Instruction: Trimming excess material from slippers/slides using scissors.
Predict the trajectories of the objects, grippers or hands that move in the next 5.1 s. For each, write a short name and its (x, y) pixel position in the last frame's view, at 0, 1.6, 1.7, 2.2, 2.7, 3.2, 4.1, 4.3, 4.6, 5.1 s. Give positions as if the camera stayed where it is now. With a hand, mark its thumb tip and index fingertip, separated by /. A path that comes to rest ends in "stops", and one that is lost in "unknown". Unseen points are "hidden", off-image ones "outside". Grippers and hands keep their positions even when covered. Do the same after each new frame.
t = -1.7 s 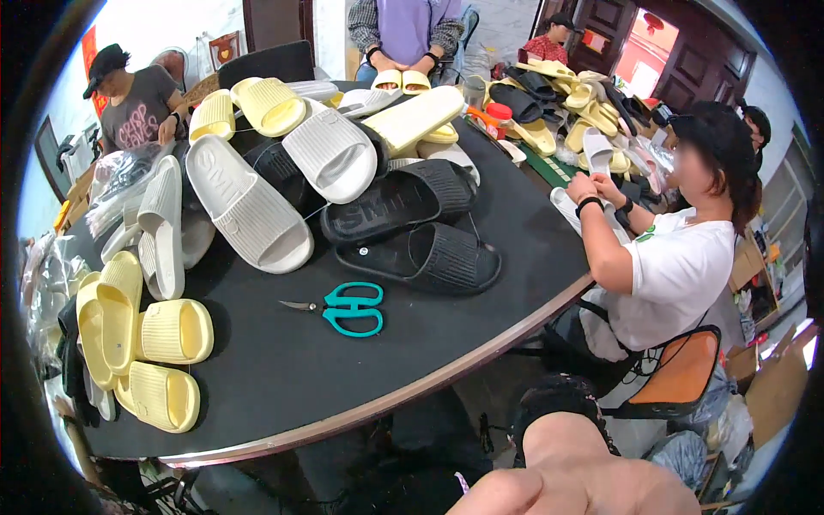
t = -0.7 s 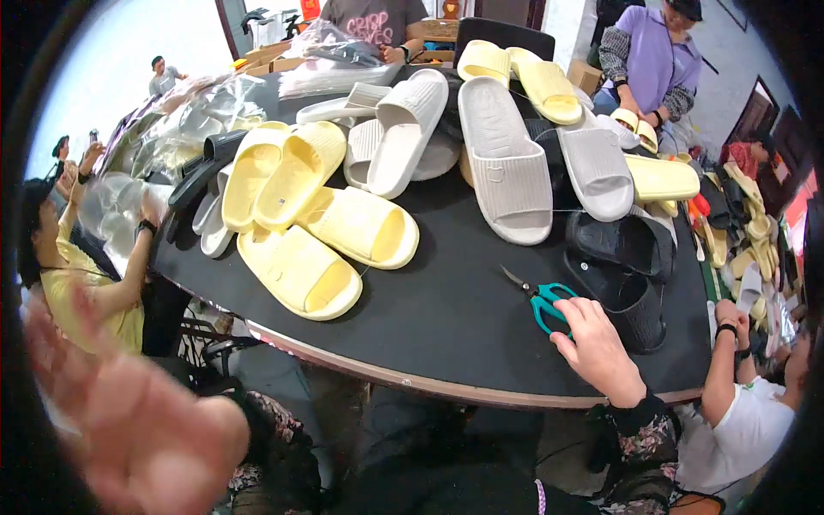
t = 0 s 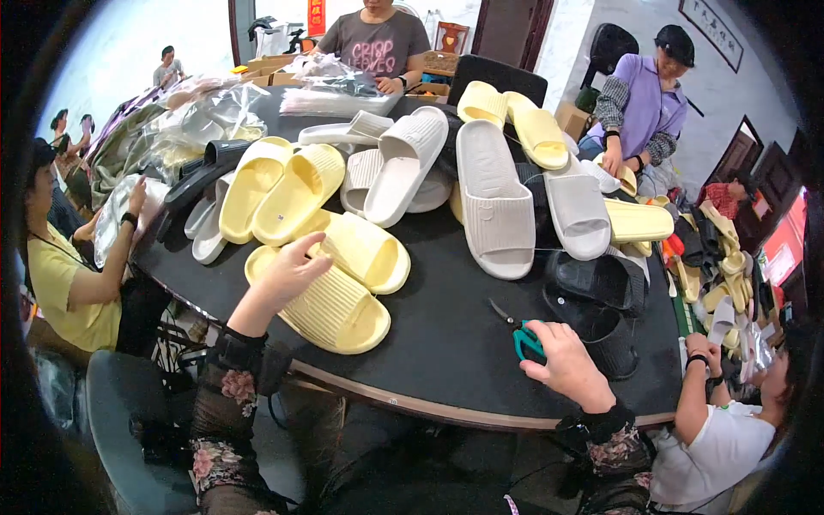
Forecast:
teal-handled scissors: (521, 335) (520, 318) (519, 318) (509, 324) (526, 313) (527, 314) (532, 307) stops
pair of yellow slides: (335, 277) (440, 228) (439, 226) (452, 233) (458, 241) (469, 271) stops
left hand: (329, 260)/(324, 240) (432, 253)/(412, 217) (432, 252)/(411, 215) (435, 267)/(418, 223) (439, 271)/(436, 232) (455, 292)/(463, 279) (462, 294)/(467, 284) stops
right hand: (529, 363)/(534, 324) (501, 329)/(510, 297) (500, 331)/(509, 299) (497, 340)/(508, 307) (513, 323)/(525, 296) (514, 326)/(530, 298) (523, 316)/(534, 295) stops

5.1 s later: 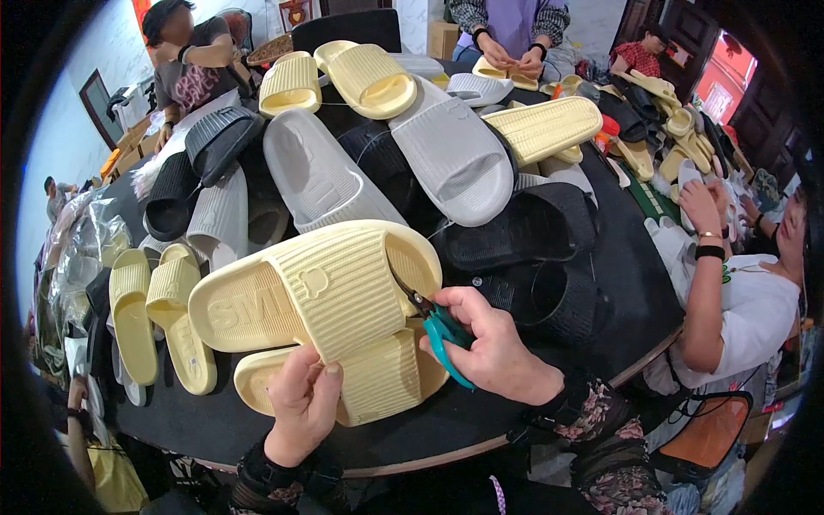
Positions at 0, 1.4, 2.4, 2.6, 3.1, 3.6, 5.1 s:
teal-handled scissors: (435, 322) (467, 289) (484, 316) (495, 309) (521, 295) (533, 280) (502, 290)
pair of yellow slides: (330, 322) (340, 338) (475, 228) (507, 210) (514, 175) (524, 162) (640, 262)
pair of black slides: (200, 167) (200, 167) (200, 167) (200, 167) (200, 167) (200, 167) (257, 148)
left hand: (330, 365)/(332, 341) (300, 347)/(275, 305) (399, 243)/(404, 182) (414, 222)/(425, 162) (455, 186)/(461, 134) (494, 180)/(498, 124) (199, 179)/(196, 180)
right hand: (425, 342)/(433, 301) (454, 304)/(456, 266) (478, 334)/(466, 297) (489, 332)/(478, 288) (508, 317)/(502, 278) (523, 293)/(519, 261) (491, 303)/(490, 268)

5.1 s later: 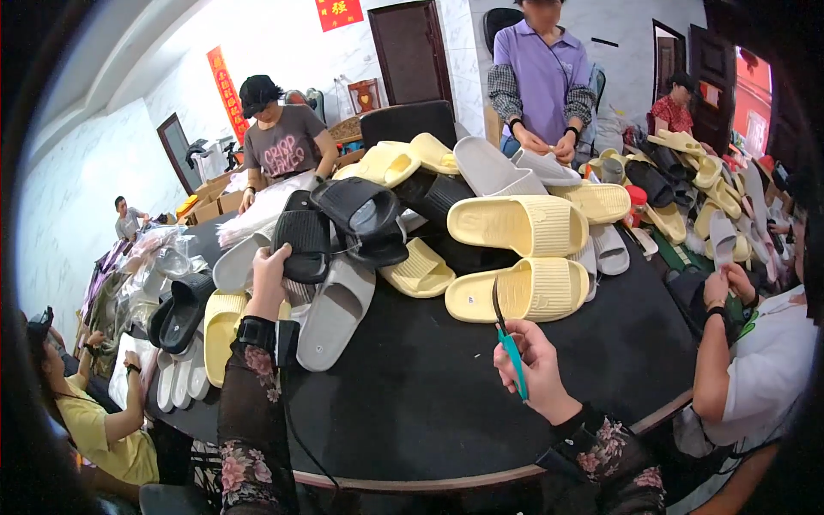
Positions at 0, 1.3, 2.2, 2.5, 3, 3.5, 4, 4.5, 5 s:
teal-handled scissors: (509, 345) (546, 338) (538, 348) (542, 347) (542, 342) (534, 340) (536, 342) (534, 342) (528, 346)
pair of yellow slides: (227, 332) (227, 332) (227, 332) (227, 332) (227, 332) (244, 344) (257, 353) (326, 412) (296, 402)
pair of black slides: (335, 229) (642, 258) stops
pair of light grey slides: (335, 313) (335, 313) (483, 329) (524, 295) stops
left hand: (287, 244)/(283, 244) (477, 245)/(472, 251) (446, 359)/(449, 303) (474, 326)/(480, 277) (409, 320)/(403, 295) (268, 329)/(254, 325) (286, 342)/(283, 320) (351, 429)/(357, 402) (315, 423)/(309, 396)
right hand: (497, 354)/(500, 328) (526, 352)/(540, 315) (519, 362)/(533, 321) (522, 360)/(534, 321) (527, 351)/(538, 318) (519, 346)/(528, 317) (520, 348)/(531, 317) (518, 349)/(529, 319) (513, 354)/(523, 322)

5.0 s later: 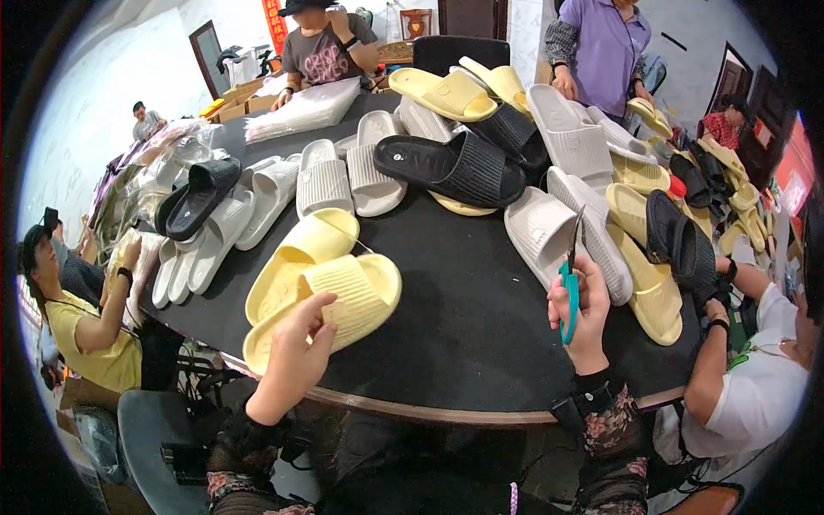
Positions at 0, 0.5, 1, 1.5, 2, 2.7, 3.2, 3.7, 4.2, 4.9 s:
teal-handled scissors: (568, 283) (566, 286) (565, 288) (561, 284) (535, 296) (475, 317) (474, 322) (474, 318) (477, 317) (479, 313)
pair of yellow slides: (319, 294) (330, 295) (365, 296) (441, 286) (434, 239) (366, 196) (391, 210) (394, 211) (398, 214) (406, 214)
left hand: (326, 326)/(327, 294) (309, 279)/(293, 259) (365, 285)/(366, 280) (427, 286)/(424, 272) (422, 254)/(419, 231) (382, 248)/(364, 219) (396, 265)/(378, 230) (399, 267)/(380, 232) (403, 272)/(388, 234) (406, 275)/(396, 236)
right hand: (553, 287)/(566, 258) (549, 290)/(563, 258) (547, 296)/(564, 259) (542, 294)/(559, 258) (516, 311)/(527, 272) (458, 332)/(473, 296) (459, 336)/(473, 300) (460, 332)/(475, 299) (463, 330)/(479, 293) (466, 327)/(482, 290)

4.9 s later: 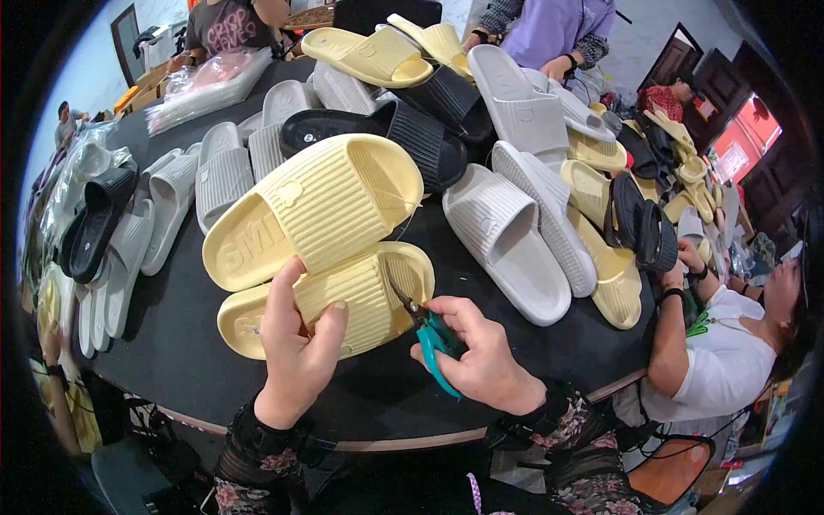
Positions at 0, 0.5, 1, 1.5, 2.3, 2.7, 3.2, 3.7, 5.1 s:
teal-handled scissors: (429, 335) (441, 312) (444, 310) (453, 304) (459, 299) (464, 295) (464, 295) (444, 307) (455, 291)
pair of yellow slides: (322, 255) (331, 261) (340, 270) (345, 273) (347, 274) (348, 274) (350, 277) (341, 266) (336, 255)
left hand: (333, 305)/(312, 255) (335, 305)/(326, 266) (345, 308)/(337, 272) (352, 314)/(347, 280) (360, 321)/(358, 289) (363, 325)/(363, 293) (355, 319)/(352, 285) (338, 307)/(330, 270) (327, 303)/(318, 265)
right hand: (415, 353)/(428, 305) (431, 324)/(445, 285) (434, 323)/(449, 283) (437, 318)/(456, 273) (442, 312)/(463, 274) (446, 310)/(467, 270) (448, 308)/(468, 271) (432, 323)/(449, 278) (442, 300)/(459, 268)

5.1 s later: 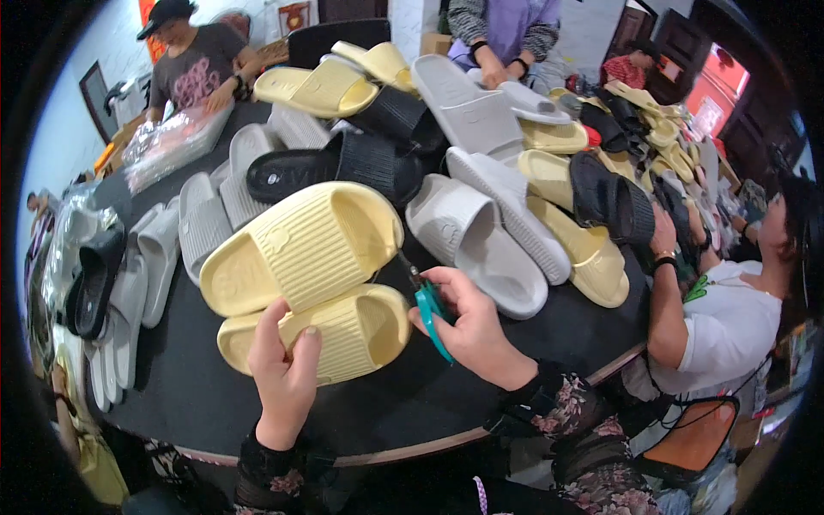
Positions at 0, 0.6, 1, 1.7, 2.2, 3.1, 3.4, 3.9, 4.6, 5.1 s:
teal-handled scissors: (426, 301) (421, 303) (448, 333) (451, 308) (439, 302) (432, 308) (436, 300) (440, 296) (463, 298) (460, 305)
pair of yellow slides: (309, 286) (308, 288) (428, 213) (494, 243) stops
pair of light grey slides: (228, 200) (228, 200) (228, 200) (228, 200) (228, 212) (246, 282) (276, 351) (273, 357) (290, 363) (290, 363)
black ribbed slide: (337, 169) (337, 169) (337, 169) (337, 169) (337, 169) (337, 169) (337, 169) (337, 169) (346, 201) (345, 180)
left hand: (307, 331)/(294, 297) (317, 323)/(306, 291) (418, 268)/(414, 224) (356, 262)/(349, 220) (214, 226)/(204, 199) (225, 256)/(220, 251) (251, 347)/(253, 334) (253, 378)/(241, 345) (304, 266)/(307, 211) (310, 221)/(311, 188)
right hand: (415, 312)/(426, 279) (406, 312)/(417, 271) (422, 351)/(448, 290) (428, 327)/(443, 279) (422, 319)/(428, 281) (414, 320)/(423, 282) (417, 310)/(425, 274) (420, 303)/(426, 272) (448, 310)/(453, 276) (448, 314)/(453, 279)

